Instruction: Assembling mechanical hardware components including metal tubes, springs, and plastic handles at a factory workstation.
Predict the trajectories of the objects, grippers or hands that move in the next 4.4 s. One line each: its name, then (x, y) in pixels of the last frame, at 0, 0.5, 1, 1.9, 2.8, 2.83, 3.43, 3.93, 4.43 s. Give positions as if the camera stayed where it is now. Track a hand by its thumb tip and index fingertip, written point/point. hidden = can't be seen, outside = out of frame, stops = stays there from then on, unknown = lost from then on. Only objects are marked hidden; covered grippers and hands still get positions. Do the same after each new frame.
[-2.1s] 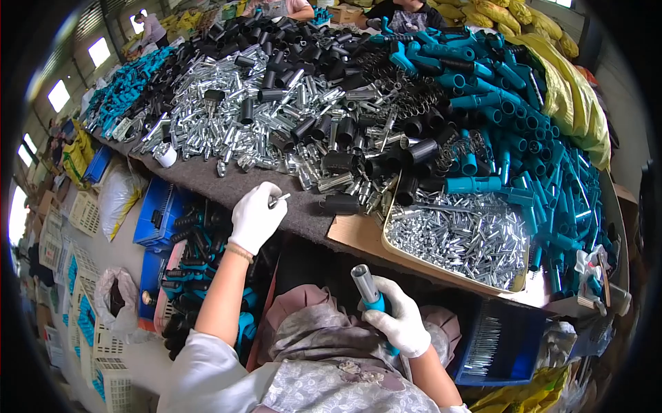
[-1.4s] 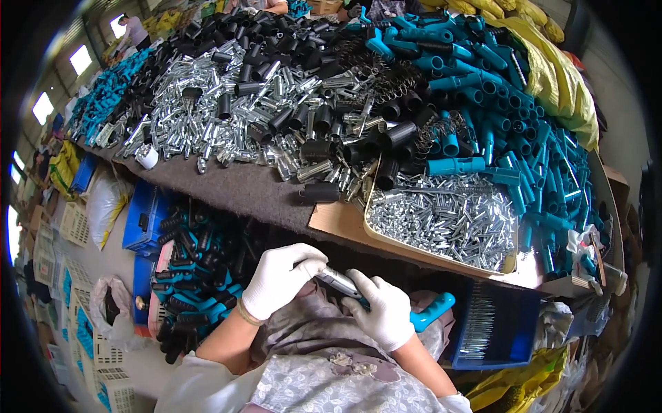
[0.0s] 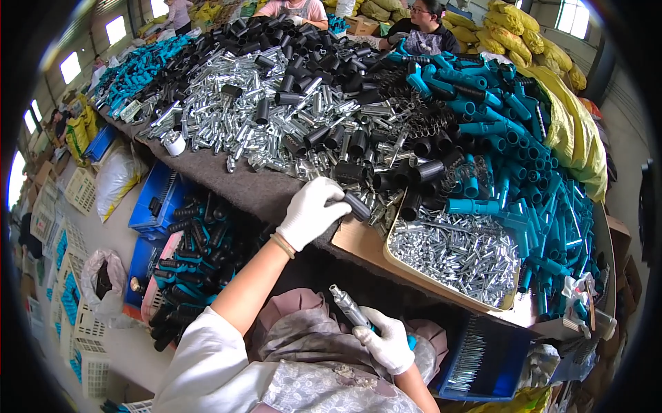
small metal plunger tip: (334, 290) (331, 290) (349, 288) (337, 287) stops
black ribbed plastic sleeve: (357, 205) (312, 164) stops
left hand: (345, 206)/(338, 197) (325, 215)/(323, 205) (336, 274)/(333, 270) (340, 251)/(340, 243) (323, 221)/(335, 203) (325, 223)/(338, 206) (325, 247)/(333, 231) (321, 230)/(329, 210) (321, 239)/(331, 223)
right hand: (354, 330)/(356, 312) (352, 331)/(354, 312) (365, 330)/(368, 312) (363, 325)/(371, 305) stops

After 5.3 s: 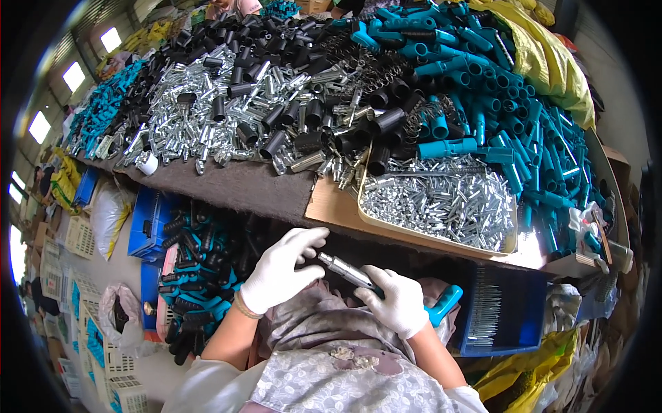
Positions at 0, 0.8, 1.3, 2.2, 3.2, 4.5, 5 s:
teal and black handle with metal tube: (376, 289) (370, 311) (375, 307) (384, 302) (383, 305) (350, 310) (345, 320)
small metal plunger tip: (323, 257) hidden hidden (329, 289) (323, 286) hidden hidden
left hand: (320, 269)/(324, 238) (343, 314)/(352, 305) (341, 313)/(353, 302) (336, 299)/(339, 284) (339, 308)/(341, 276) (330, 324)/(339, 295) (346, 317)/(345, 297)
right hand: (358, 292)/(366, 269) (370, 315)/(366, 296) (372, 319)/(368, 303) (362, 310)/(362, 285) (360, 314)/(362, 291) (358, 274)/(358, 271) (354, 295)/(354, 292)

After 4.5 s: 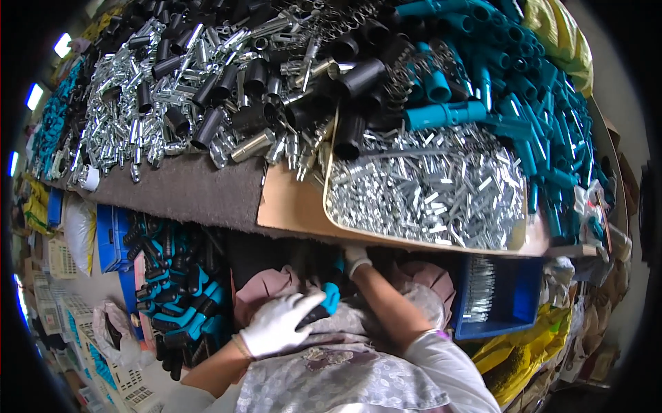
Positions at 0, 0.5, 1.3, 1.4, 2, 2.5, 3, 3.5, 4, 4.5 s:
teal and black handle with metal tube: (327, 297) (325, 305) (328, 277) (332, 276) hidden hidden (137, 312) (216, 329) hidden hidden
left hand: (307, 328)/(310, 296) (323, 313)/(319, 291) (331, 290)/(322, 267) (336, 288)/(327, 266) (340, 282)/(336, 279) (349, 276)/(347, 274) (151, 346)/(125, 311) (221, 332)/(213, 314) (195, 180)/(189, 159) (258, 176)/(251, 128)
right hand: (330, 249)/(330, 245) (330, 270)/(329, 266) (321, 255)/(321, 249) (325, 254)/(325, 248) (327, 249)/(328, 247) (339, 242)/(340, 235) (377, 242)/(367, 241) (372, 246)/(364, 244) (339, 260)/(328, 259) (285, 208)/(265, 188)

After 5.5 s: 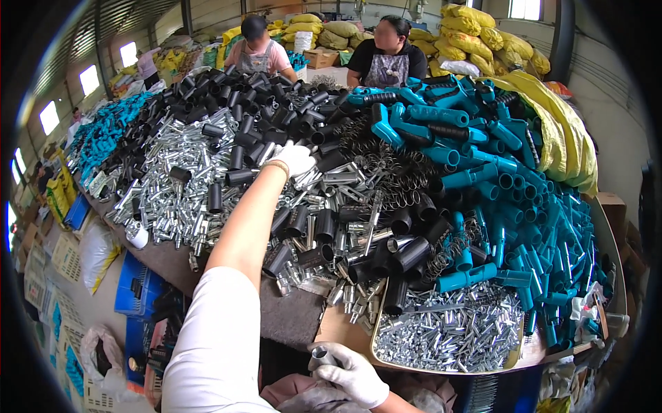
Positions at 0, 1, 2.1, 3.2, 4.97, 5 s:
slotted silver metal tube: (323, 357) (286, 317) (307, 342) (349, 405) (363, 405) (363, 405)
left hand: (311, 160)/(309, 152) (330, 201)/(323, 189) (236, 268)/(226, 253) outside/(366, 390) (351, 407)/(349, 379) (351, 409)/(349, 380)
right hand: (317, 368)/(311, 349) (294, 306)/(279, 297) (308, 341)/(296, 327) (353, 411)/(333, 396) (544, 213)/(541, 210) (544, 214)/(541, 210)

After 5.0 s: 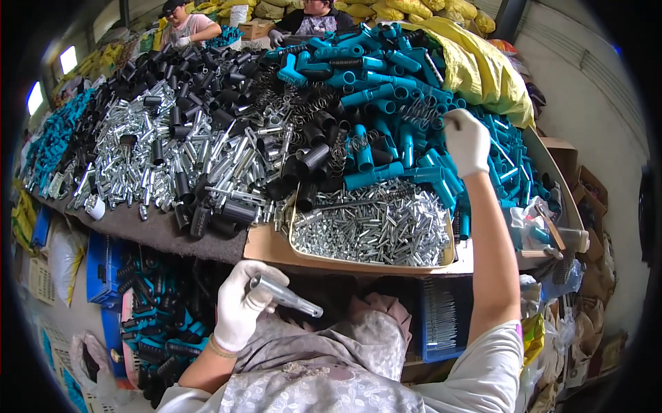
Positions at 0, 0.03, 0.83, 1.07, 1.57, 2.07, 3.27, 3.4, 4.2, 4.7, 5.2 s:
slotted silver metal tube: (287, 295) (286, 295) (282, 248) (285, 256) (284, 268) (279, 312) (269, 298) (269, 292) (261, 305) (260, 293) (282, 302)
coil spring: (424, 114) (421, 124) (366, 235) (341, 245) (322, 257) (323, 280) (312, 283) (308, 279) (306, 290) (324, 311) (310, 315)
left hand: (269, 290)/(273, 276) (270, 292)/(273, 277) (308, 258)/(296, 215) (315, 259)/(312, 239) (309, 245)/(315, 238) (297, 264)/(310, 271) (300, 296)/(293, 280) (297, 290)/(289, 273) (287, 310)/(284, 288) (289, 294)/(272, 262) (255, 276)/(259, 261)
right hand: (448, 118)/(446, 117) (447, 118)/(445, 117) (376, 214)/(369, 212) (360, 242)/(355, 239) (378, 257)/(349, 244) (368, 272)/(371, 252) (322, 300)/(316, 282) (322, 301)/(313, 289) (332, 297)/(345, 255) (340, 318)/(336, 303) (314, 316)/(303, 312)

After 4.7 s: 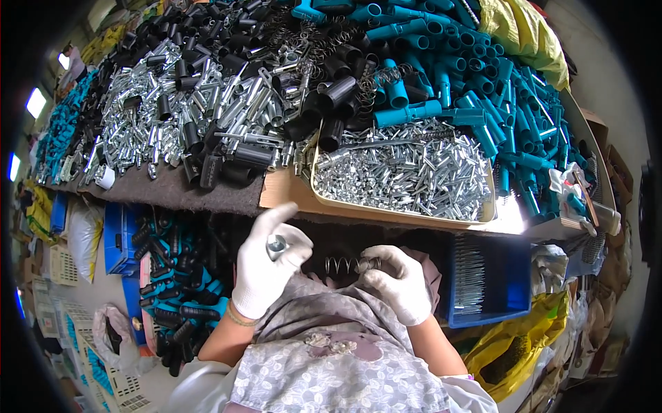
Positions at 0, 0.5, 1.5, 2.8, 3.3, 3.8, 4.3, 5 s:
slotted silver metal tube: (276, 246) (303, 255) (341, 285) (325, 278) (316, 275) (320, 256) (318, 251) (304, 271)
coil spring: (350, 265) (333, 270) (364, 280) (349, 269) (343, 264) (346, 229) (342, 229) (338, 254)
thin metal rod: hidden hidden hidden hidden hidden (337, 277) (316, 277) (380, 257)
left hand: (310, 247)/(292, 208) (271, 226)/(276, 208) (335, 293)/(339, 275) (321, 288)/(321, 272) (315, 284)/(315, 267) (327, 281)/(316, 248) (317, 270)/(312, 248) (313, 292)/(300, 264)
right hand: (368, 274)/(363, 256) (338, 271)/(326, 265) (472, 271)/(468, 269) (456, 305)/(458, 300) (496, 290)/(495, 285) (360, 276)/(358, 266) (343, 289)/(337, 276) (406, 264)/(402, 260)

